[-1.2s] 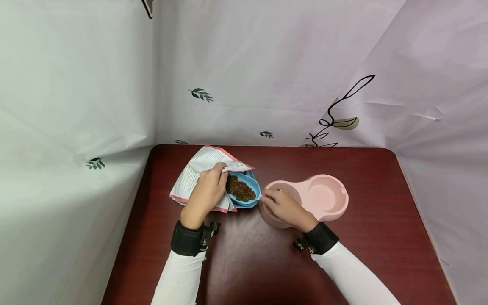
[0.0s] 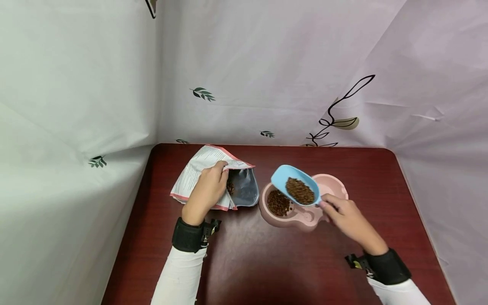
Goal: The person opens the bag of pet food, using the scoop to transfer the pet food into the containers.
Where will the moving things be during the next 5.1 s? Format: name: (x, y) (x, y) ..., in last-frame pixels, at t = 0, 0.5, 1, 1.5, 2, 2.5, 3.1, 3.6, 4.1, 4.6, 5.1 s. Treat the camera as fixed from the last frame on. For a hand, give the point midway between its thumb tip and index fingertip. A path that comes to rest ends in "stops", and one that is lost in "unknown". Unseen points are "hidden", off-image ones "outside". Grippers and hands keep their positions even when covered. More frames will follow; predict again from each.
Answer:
light blue plastic scoop: (300, 187) (335, 192) (342, 196) (342, 195) (344, 194) (347, 187) (370, 184) (369, 198) (365, 202) stops
right hand: (323, 209) (360, 213) (366, 211) (364, 209) (366, 209) (370, 205) (376, 204) (370, 214) (364, 215) (363, 216) (375, 219)

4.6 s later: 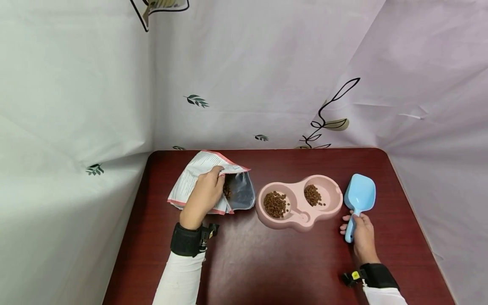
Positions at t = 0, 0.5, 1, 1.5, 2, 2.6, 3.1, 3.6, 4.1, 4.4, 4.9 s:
white and red pet food bag: (210, 183) (210, 183) (211, 184) (219, 188) (225, 194) (226, 195) (222, 196) (217, 206) (211, 205) (211, 212) (226, 216)
left hand: (225, 171) (225, 171) (226, 171) (225, 171) (230, 174) (233, 210) (214, 213) (196, 223) (184, 213) (180, 210) (191, 199)
right hand: (358, 215) (369, 217) (384, 215) (305, 201) (263, 196) (258, 197) (253, 196) (255, 197) (240, 187) (244, 197) (258, 205)

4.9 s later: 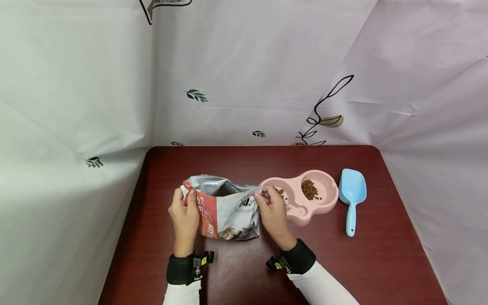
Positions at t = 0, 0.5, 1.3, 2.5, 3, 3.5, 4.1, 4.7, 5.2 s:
white and red pet food bag: (225, 208) (226, 201) (227, 197) stops
left hand: (191, 192) (192, 179) (191, 170) (189, 170) (192, 167) (197, 170) (210, 171) stops
right hand: (256, 196) (254, 186) (255, 174) (264, 175) (263, 175) (263, 175) (263, 176) (259, 173) (246, 172)

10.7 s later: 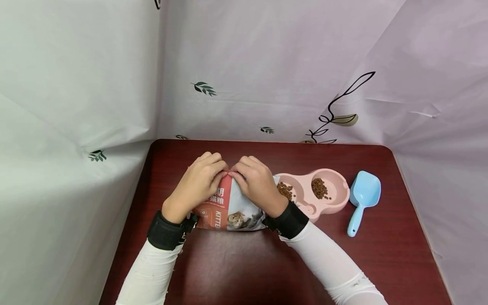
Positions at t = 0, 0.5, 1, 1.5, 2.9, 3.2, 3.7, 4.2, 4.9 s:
white and red pet food bag: (230, 200) (229, 202) (229, 207) (229, 210) (233, 221) (232, 220) (230, 217) (229, 204) (230, 198)
right hand: (231, 173) (240, 178) (254, 188) (259, 194) (262, 212) (252, 210) (245, 198) (245, 179) (245, 170)

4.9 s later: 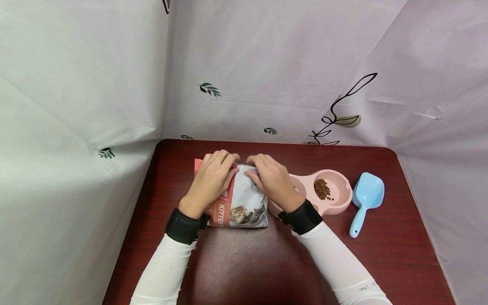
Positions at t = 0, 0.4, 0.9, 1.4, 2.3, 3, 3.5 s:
left hand: (238, 164) (237, 167) (236, 165) (235, 166) (237, 165) (241, 169) (239, 178)
right hand: (247, 168) (248, 168) (250, 167) (252, 167) (249, 167) (247, 170) (250, 181)

